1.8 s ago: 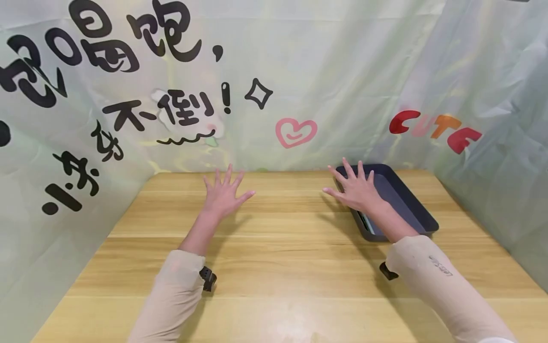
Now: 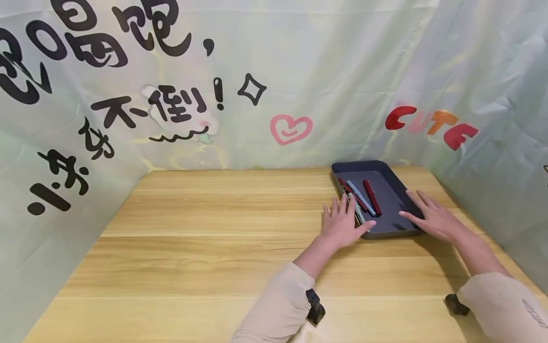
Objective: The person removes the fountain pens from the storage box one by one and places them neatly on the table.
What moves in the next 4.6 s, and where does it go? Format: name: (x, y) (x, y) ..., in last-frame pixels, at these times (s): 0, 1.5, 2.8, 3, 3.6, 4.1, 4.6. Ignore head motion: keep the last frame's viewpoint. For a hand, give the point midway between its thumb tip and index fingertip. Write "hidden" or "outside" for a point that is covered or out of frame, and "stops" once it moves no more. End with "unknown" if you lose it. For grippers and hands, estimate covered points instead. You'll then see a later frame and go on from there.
dark gray storage box: (378, 198) (373, 199) (352, 200) (349, 200) (339, 200) (332, 202) (325, 204)

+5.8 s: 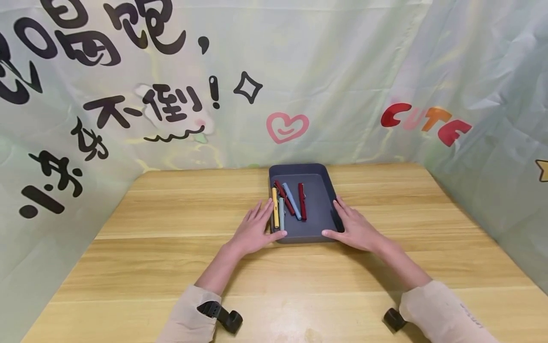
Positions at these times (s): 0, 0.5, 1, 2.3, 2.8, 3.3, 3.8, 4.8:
dark gray storage box: (303, 203) (295, 204) (288, 206) hidden hidden (260, 209) stops
left hand: (283, 218) (275, 219) (266, 220) unknown
right hand: (334, 217) (326, 219) (317, 219) unknown

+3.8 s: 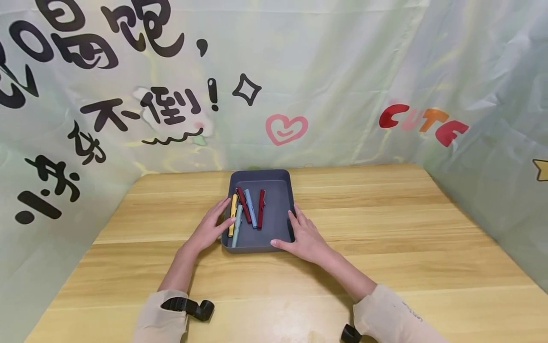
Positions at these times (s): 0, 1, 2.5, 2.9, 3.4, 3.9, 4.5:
dark red fountain pen: (261, 209) (261, 209) (265, 209) (266, 206) (272, 201) (288, 196) (306, 197)
right hand: (285, 226) (264, 210) (265, 212) (268, 210) (275, 204) (291, 199) (309, 200)

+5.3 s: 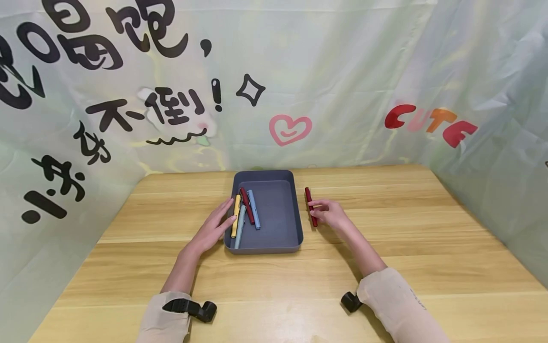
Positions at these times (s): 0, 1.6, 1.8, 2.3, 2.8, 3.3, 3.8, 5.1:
right hand: (315, 210) (312, 211) (312, 211) (311, 214) (311, 215) (311, 214) (313, 211) (281, 198)

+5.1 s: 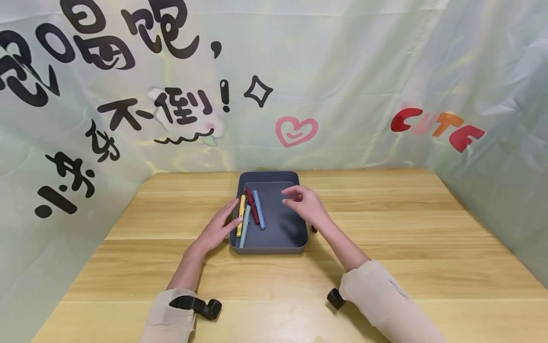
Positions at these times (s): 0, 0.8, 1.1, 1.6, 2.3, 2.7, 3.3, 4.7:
light blue fountain pen: (259, 210) (259, 210) (259, 210) (259, 209) (261, 208) (263, 208) (266, 208) (275, 201)
right hand: (287, 198) (260, 202) (259, 208) (260, 210) (263, 214) (265, 212) (269, 212) (278, 208)

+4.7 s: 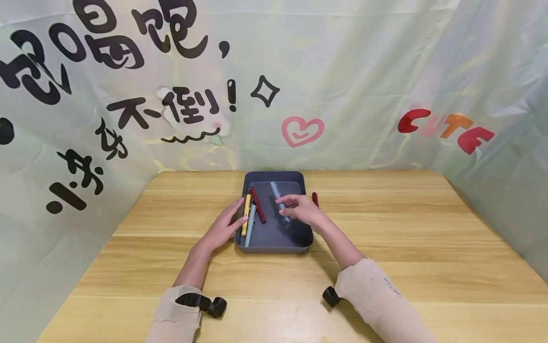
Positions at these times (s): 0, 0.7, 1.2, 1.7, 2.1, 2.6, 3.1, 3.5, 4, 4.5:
light blue fountain pen: (280, 201) (302, 197) (314, 198) (325, 201) (329, 204) (330, 208) stops
right hand: (283, 208) (303, 204) (317, 205) (329, 207) (333, 209) (334, 214) stops

